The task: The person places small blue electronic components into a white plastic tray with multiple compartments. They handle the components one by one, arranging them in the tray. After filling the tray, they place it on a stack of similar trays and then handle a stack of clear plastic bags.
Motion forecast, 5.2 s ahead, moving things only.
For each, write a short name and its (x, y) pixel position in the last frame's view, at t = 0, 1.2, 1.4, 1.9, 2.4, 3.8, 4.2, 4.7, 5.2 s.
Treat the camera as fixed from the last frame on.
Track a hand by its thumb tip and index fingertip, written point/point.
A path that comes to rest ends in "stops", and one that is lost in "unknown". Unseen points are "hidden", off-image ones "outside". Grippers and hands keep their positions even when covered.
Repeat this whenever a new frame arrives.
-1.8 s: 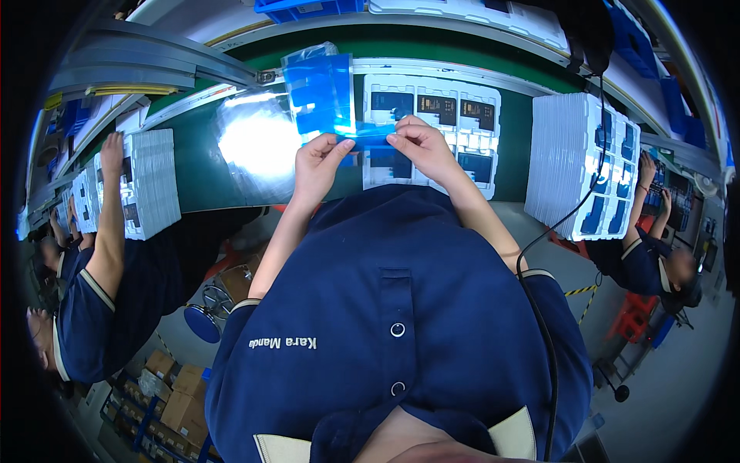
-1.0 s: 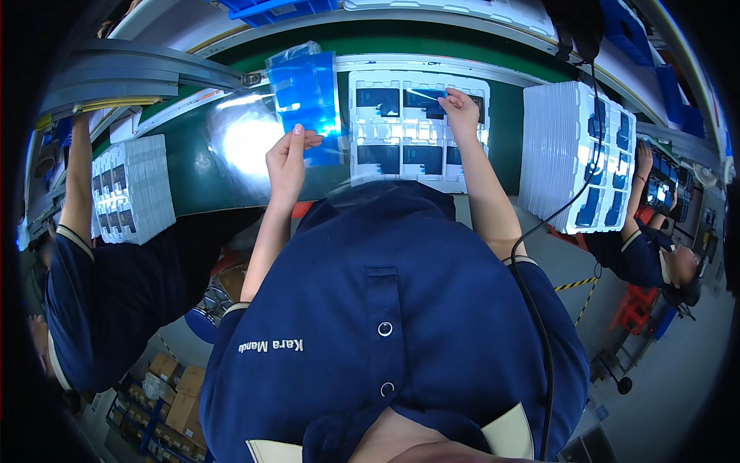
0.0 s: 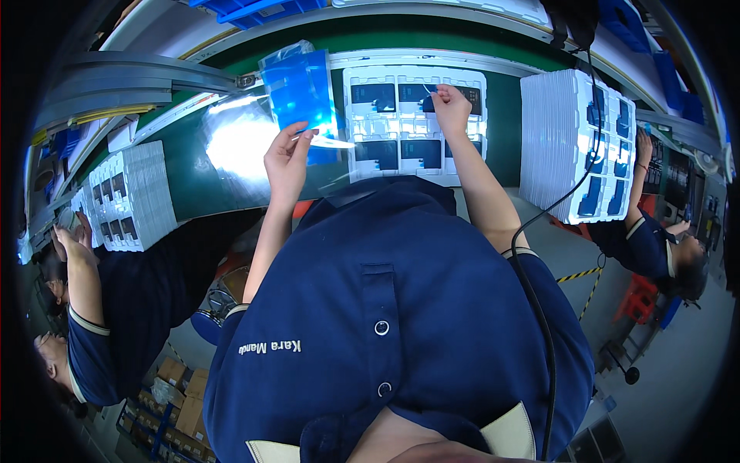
white compartment tray with components: (415, 124) (415, 124) (415, 124) (415, 124) (415, 124) (417, 125) (420, 121) (417, 122) (434, 132)
small blue film piece: hidden (362, 126) (361, 133) (463, 80) (459, 97) (461, 98) hidden hidden hidden
clear backing sheet with blue film: (327, 145) (362, 163) (362, 163) (342, 129) (343, 126) (275, 113) (301, 114) (269, 120) (245, 154)
left hand: (308, 133)/(306, 122) (339, 141)/(335, 154) (342, 141)/(336, 153) (329, 139)/(324, 138) (324, 137)/(322, 134) (263, 131)/(267, 116) (340, 141)/(309, 117) (314, 139)/(272, 128) (279, 161)/(257, 152)
right hand: (433, 95)/(437, 87) (381, 134)/(380, 127) (382, 135)/(379, 126) (475, 91)/(480, 83) (474, 100)/(480, 92) (472, 131)/(488, 127) (465, 122)/(490, 126) (476, 146)/(494, 147) (502, 162)/(504, 168)

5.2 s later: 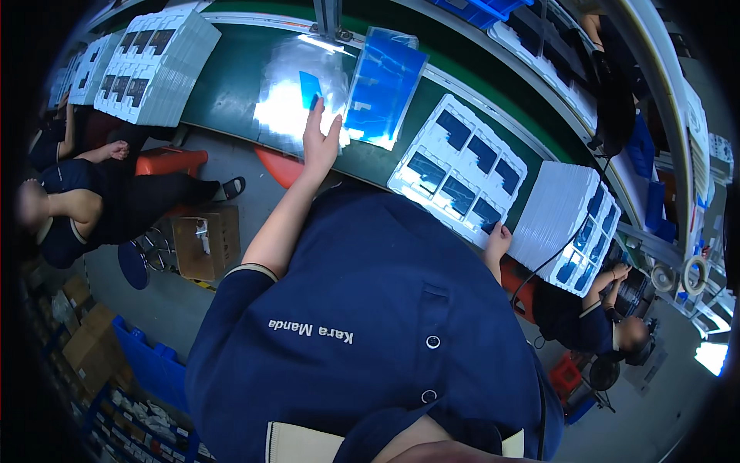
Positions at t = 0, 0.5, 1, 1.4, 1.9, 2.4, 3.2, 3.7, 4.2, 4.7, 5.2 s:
white compartment tray with components: (461, 170) (454, 176) (478, 182) (484, 178) (515, 200) (551, 237) (579, 240) (581, 237) (587, 241) (589, 235) (589, 235)
clear backing sheet with blue film: (311, 91) (382, 81) hidden hidden hidden hidden hidden hidden hidden hidden hidden
left hand: (339, 117)/(320, 97) (373, 78)/(380, 59) (428, 139)/(413, 118) (433, 118)/(435, 96) (476, 129)/(483, 113) (532, 178)/(543, 161) (569, 189)/(563, 149) (572, 187)/(570, 151) (528, 194)/(530, 171) (418, 182)/(415, 174) (362, 110)/(336, 96)
right hand: (499, 220)/(496, 226) (474, 231)/(472, 224) (489, 238)/(493, 226) (485, 239)/(487, 227) (494, 260)/(498, 251) (521, 294)/(524, 287) (542, 273)/(543, 275) (545, 266)/(547, 282) (549, 275)/(549, 284) (505, 264)/(511, 262) (459, 163)/(453, 161)

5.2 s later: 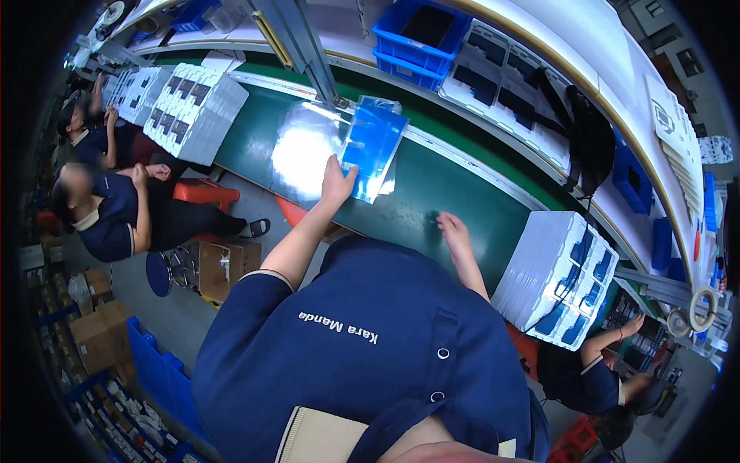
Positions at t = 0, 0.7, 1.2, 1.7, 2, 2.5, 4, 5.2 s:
stack of blue film sheets: (372, 152) (376, 152) (376, 150) (433, 195) (401, 232) (368, 226) (363, 195) (373, 143)
labelled clear bag of blue films: (379, 105) (379, 105) (379, 105) (379, 105) (372, 143) stops
left hand: (356, 168)/(336, 156) (375, 182)/(356, 156) (376, 174)/(357, 152) (349, 193)/(352, 178) (354, 183)/(357, 172) (354, 176)/(357, 173) (350, 182)/(354, 186) (356, 183)/(363, 186)
right hand: (442, 217)/(439, 215) (387, 160)/(394, 161) (377, 153)/(383, 152) (433, 188)/(434, 184) (405, 235)/(399, 227) (369, 228)/(364, 218) (368, 201)/(365, 204) (381, 211)/(377, 214)

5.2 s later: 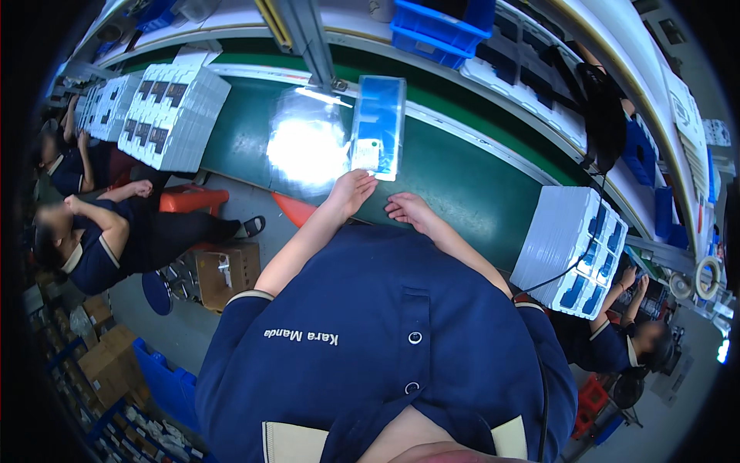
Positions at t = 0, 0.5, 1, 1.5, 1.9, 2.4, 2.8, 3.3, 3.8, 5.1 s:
black waist bag with buckle strap: (604, 118) (604, 118) (604, 118) (599, 106) (600, 104) (607, 117) (603, 109) (603, 109) (618, 130) (514, 390)
left hand: (363, 171)/(369, 173) (386, 191)/(381, 202) (390, 211)/(389, 219) (351, 271)/(354, 272) (360, 278)/(363, 279) (372, 266)/(377, 270) (366, 270)/(371, 274) (365, 262)/(372, 266) (360, 263)/(368, 267) (325, 249)/(325, 259)
right hand: (392, 197)/(388, 201) (447, 239)/(443, 236) (614, 231)/(614, 224) (590, 126)/(580, 92) (589, 111)/(587, 99) (592, 151)/(597, 138) (584, 130)/(575, 114) (597, 119)/(594, 104) (653, 135)/(651, 130) (537, 408)/(532, 406)

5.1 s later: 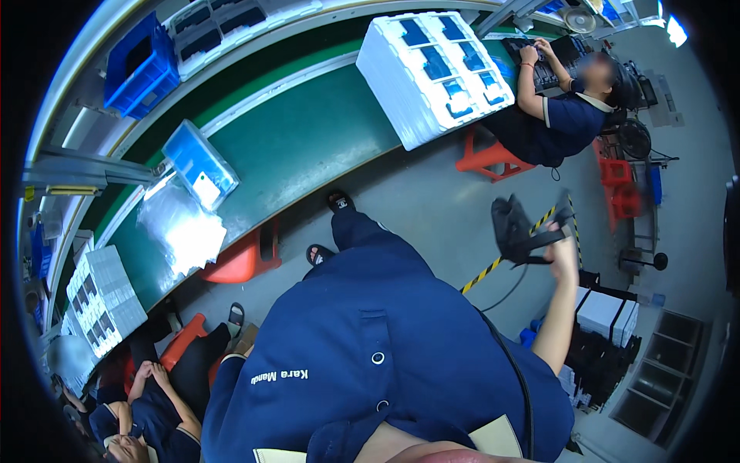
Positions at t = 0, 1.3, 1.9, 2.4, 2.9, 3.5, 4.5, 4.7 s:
black waist bag with buckle strap: (515, 229) hidden hidden hidden (447, 242) (410, 221) (359, 238) (364, 219)
left hand: (270, 277)/(278, 284) (281, 332)/(294, 340) (291, 345)/(305, 354) (293, 348)/(309, 358) (305, 370)/(322, 381) (272, 371)/(299, 373) (285, 271)/(294, 279) (298, 241)/(310, 251)
right hand: (552, 224)/(547, 228) (437, 269)/(437, 269) (440, 263)/(440, 263) (445, 263)/(445, 264) (459, 251)/(460, 253) (422, 205)/(426, 219) (363, 246)/(364, 232) (362, 231)/(366, 214)

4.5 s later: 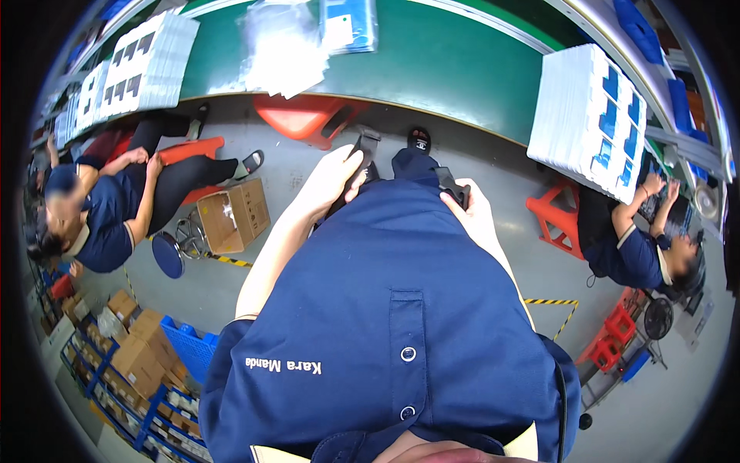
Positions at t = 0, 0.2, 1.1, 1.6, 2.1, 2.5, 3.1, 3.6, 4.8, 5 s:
black waist bag with buckle strap: (451, 188) (470, 176) (469, 119) (479, 107) (479, 105) (452, 111) hidden hidden hidden hidden
left hand: (363, 156)/(364, 171) (399, 142)/(401, 160) (455, 106)/(447, 126) (475, 96)/(460, 111) (460, 111)/(453, 103) (429, 127)/(423, 120) (282, 198)/(285, 175) (250, 170)/(264, 146) (256, 175)/(275, 155) (262, 160)/(277, 145)
right hand: (444, 196)/(453, 186) (458, 184)/(470, 173) (488, 130)/(484, 131) (491, 112)/(488, 115) (507, 123)/(502, 116) (502, 127)/(498, 122) (549, 148)/(506, 136) (523, 296)/(510, 280) unknown

